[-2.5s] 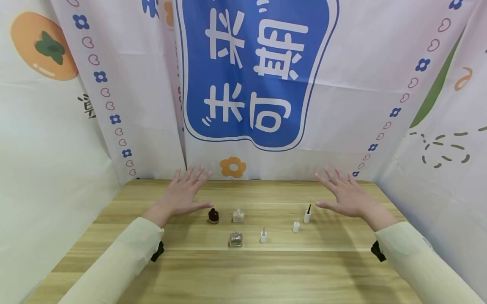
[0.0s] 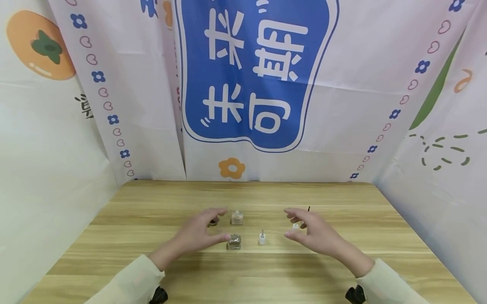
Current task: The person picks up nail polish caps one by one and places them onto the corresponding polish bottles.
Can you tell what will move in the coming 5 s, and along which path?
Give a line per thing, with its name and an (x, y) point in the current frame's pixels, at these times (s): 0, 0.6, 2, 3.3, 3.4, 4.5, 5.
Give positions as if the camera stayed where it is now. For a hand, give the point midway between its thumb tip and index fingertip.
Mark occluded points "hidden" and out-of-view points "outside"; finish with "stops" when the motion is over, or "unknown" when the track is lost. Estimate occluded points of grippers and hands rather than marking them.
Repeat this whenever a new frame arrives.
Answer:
square glass bottle of glitter nail polish: (234, 242) (234, 242) (235, 242) (236, 240) (236, 239) (244, 239) (250, 237)
white polish cap with grey brush: (262, 239) (262, 239) (261, 239) (264, 236) (264, 235) (268, 231) (278, 224)
left hand: (223, 223) (229, 234) (229, 241) (229, 239) (230, 238) (238, 237) (243, 234)
right hand: (277, 221) (264, 230) (253, 238) (255, 238) (255, 238) (258, 234) (268, 227)

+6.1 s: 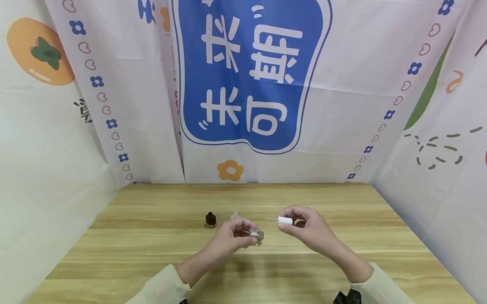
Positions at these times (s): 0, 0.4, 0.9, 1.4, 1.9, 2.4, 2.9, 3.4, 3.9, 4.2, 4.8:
white polish cap with grey brush: (285, 220) (280, 225) (278, 227) (275, 227) (271, 229) (267, 230) (264, 231) stops
right hand: (272, 222) (268, 227) (265, 229) (263, 230) (260, 233) (256, 234) (253, 236) (253, 235) (255, 230) stops

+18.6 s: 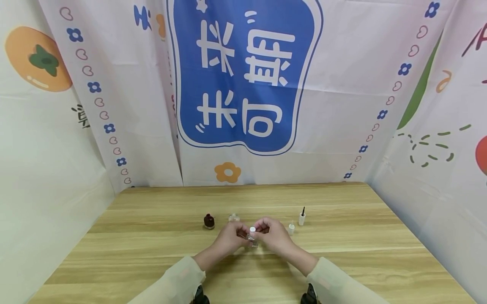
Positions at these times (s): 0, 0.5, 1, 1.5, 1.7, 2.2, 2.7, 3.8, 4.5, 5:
left hand: (246, 239) (245, 239) (244, 235) (237, 225) (231, 221) (210, 214) (196, 211) (205, 219) (205, 223) (206, 224)
right hand: (245, 231) (245, 232) (246, 228) (255, 216) (263, 214) (286, 210) (302, 209) (297, 219) stops

